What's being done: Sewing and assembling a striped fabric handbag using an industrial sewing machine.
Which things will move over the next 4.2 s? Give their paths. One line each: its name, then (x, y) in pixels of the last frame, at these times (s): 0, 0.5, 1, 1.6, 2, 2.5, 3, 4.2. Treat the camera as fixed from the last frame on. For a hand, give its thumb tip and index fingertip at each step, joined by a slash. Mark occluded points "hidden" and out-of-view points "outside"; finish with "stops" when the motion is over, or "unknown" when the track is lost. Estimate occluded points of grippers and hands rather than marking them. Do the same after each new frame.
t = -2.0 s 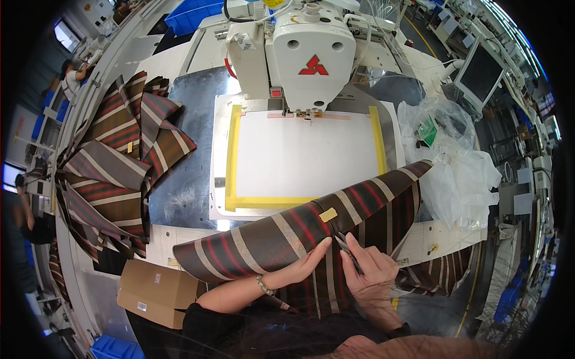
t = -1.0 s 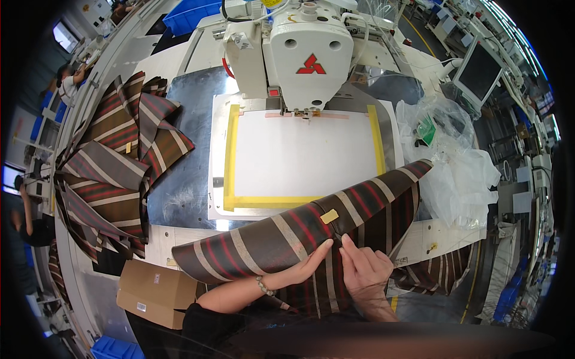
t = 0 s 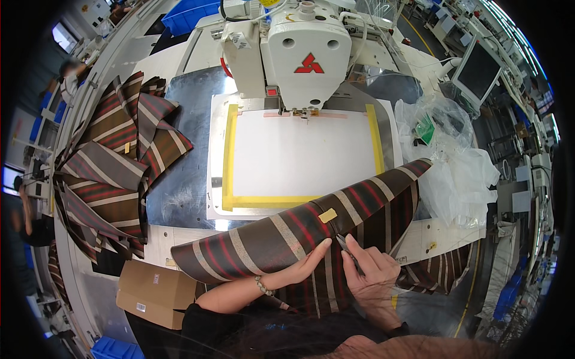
black thread snips: (349, 252) (354, 251) (354, 251) (346, 244) (356, 249) (355, 253) (354, 252) (387, 232)
left hand: (326, 244)/(326, 253) (325, 242)/(324, 254) (324, 243)/(323, 253) (328, 244)/(329, 246) (324, 242)/(322, 256) (324, 243)/(321, 259) stops
right hand: (348, 256)/(349, 238) (353, 253)/(355, 235) (353, 253)/(354, 235) (349, 251)/(350, 235) (354, 250)/(355, 234) (352, 255)/(355, 236) (351, 254)/(353, 236) (378, 236)/(387, 220)

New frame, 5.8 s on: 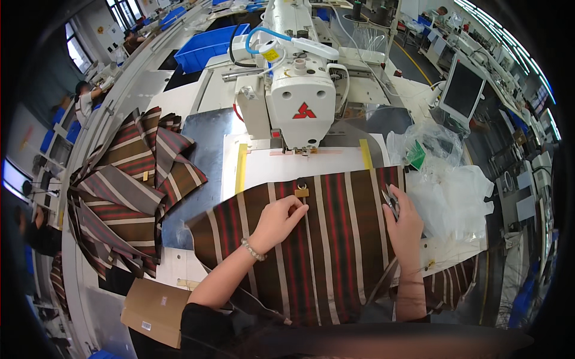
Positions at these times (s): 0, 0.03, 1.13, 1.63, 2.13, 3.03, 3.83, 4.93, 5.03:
striped fabric panel with gold label: (310, 244) (310, 245) (302, 224) (302, 221) (302, 225) (301, 217) stops
black thread snips: (391, 203) (391, 198) (326, 176) (346, 162) hidden hidden hidden hidden hidden
left hand: (306, 208)/(302, 214) (305, 206)/(298, 207) (278, 167)/(272, 172) (251, 180)/(253, 177) (260, 188)/(253, 187) (258, 169)/(279, 156) (260, 167)/(281, 158) (259, 168)/(276, 163) (260, 167)/(280, 160)
right hand: (389, 210)/(395, 192) (389, 204)/(395, 186) (322, 182)/(324, 175) (343, 166)/(351, 147) (374, 163)/(378, 144) (345, 167)/(326, 163) (350, 164)/(329, 160) stops

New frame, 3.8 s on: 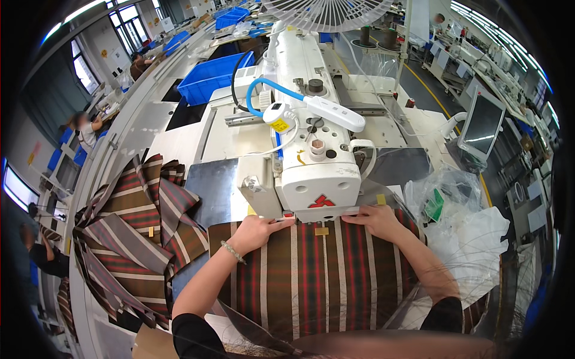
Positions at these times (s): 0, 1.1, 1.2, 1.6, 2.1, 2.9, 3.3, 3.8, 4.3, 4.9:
left hand: (270, 227)/(292, 219) (269, 228)/(287, 222) (269, 227)/(291, 220) (270, 226)/(294, 218) (270, 226)/(295, 217) (269, 226)/(293, 217) (269, 226)/(294, 217) (253, 221)/(268, 206) (339, 352)/(318, 310) (327, 334)/(334, 312)
right hand: (365, 220)/(343, 219) (367, 219)/(344, 218) (366, 219)/(344, 218) (366, 219)/(344, 218) (367, 218)/(345, 218) (367, 218)/(346, 218) (367, 218)/(344, 218) (367, 219)/(348, 217) (317, 343)/(313, 328) (334, 328)/(335, 323)

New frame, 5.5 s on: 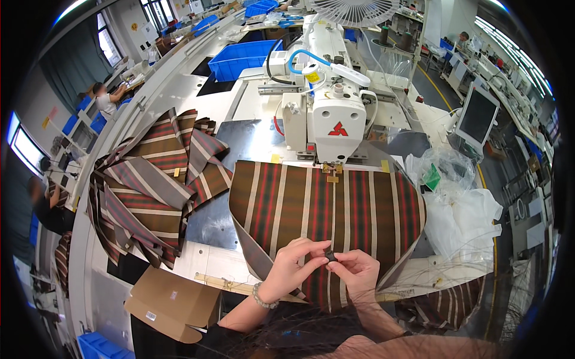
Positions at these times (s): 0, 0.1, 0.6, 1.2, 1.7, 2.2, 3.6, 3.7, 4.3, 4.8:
small dark leather tab with gold ring: (330, 255) (330, 254) (331, 259) (329, 269) (332, 263) (335, 261) (313, 267) (313, 267) (311, 272) (309, 273)
left hand: (324, 260)/(328, 243) (324, 259)/(328, 243) (323, 260)/(328, 251) (321, 273)/(323, 260) (324, 263)/(323, 259) (324, 263)/(327, 258) (302, 273)/(305, 262) (302, 273)/(307, 262) (286, 270)/(287, 269) (285, 294)/(280, 294)
right hand: (331, 264)/(333, 254) (332, 264)/(335, 254) (334, 265)/(335, 260) (331, 276)/(330, 273) (333, 271)/(339, 263) (333, 271)/(337, 268) (319, 277)/(314, 272) (318, 278)/(313, 273) stops

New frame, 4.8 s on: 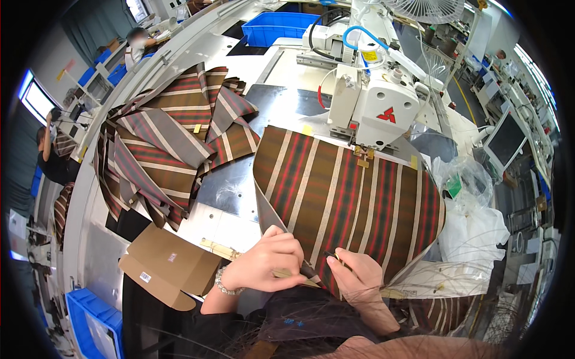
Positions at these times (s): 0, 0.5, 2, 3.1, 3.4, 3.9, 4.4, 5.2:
small dark leather tab with gold ring: (331, 255) (331, 252) (342, 246) (349, 246) (344, 249) (350, 242) (350, 239) (351, 236)
left hand: (303, 274)/(299, 273) (320, 255)/(324, 246) (332, 262)/(329, 250) (341, 243)/(342, 238) (338, 245)/(337, 243) (309, 277)/(295, 271) (313, 258)/(299, 259) (351, 248)/(355, 227)
right hand: (333, 263)/(333, 258) (335, 264)/(329, 258) (349, 245)/(348, 250) (350, 252)/(351, 244) (343, 256)/(345, 248) (355, 241)/(355, 242) (357, 236)/(355, 238) (357, 237)/(353, 239)

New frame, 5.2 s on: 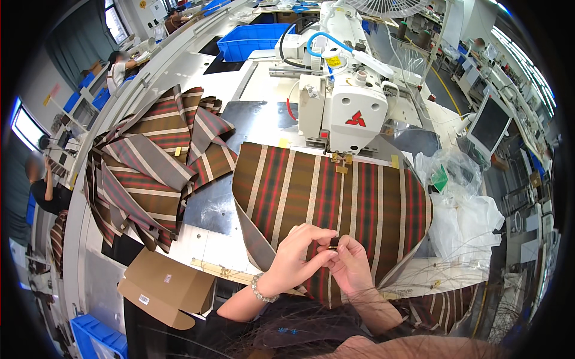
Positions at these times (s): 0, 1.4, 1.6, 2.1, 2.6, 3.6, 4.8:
small dark leather tab with gold ring: (333, 244) (328, 255) (320, 260) hidden hidden (328, 250) (331, 245)
left hand: (334, 256)/(335, 236) (242, 266)/(244, 271) (274, 275)/(280, 271) (324, 258)/(321, 254) (323, 260)/(321, 251) (331, 257)/(331, 215) (327, 250)/(323, 226)
right hand: (340, 244)/(336, 247) (328, 259)/(331, 261) (319, 266)/(324, 265) (325, 267)/(323, 259) (330, 260)/(327, 253) (330, 258)/(331, 248) (335, 249)/(337, 249)

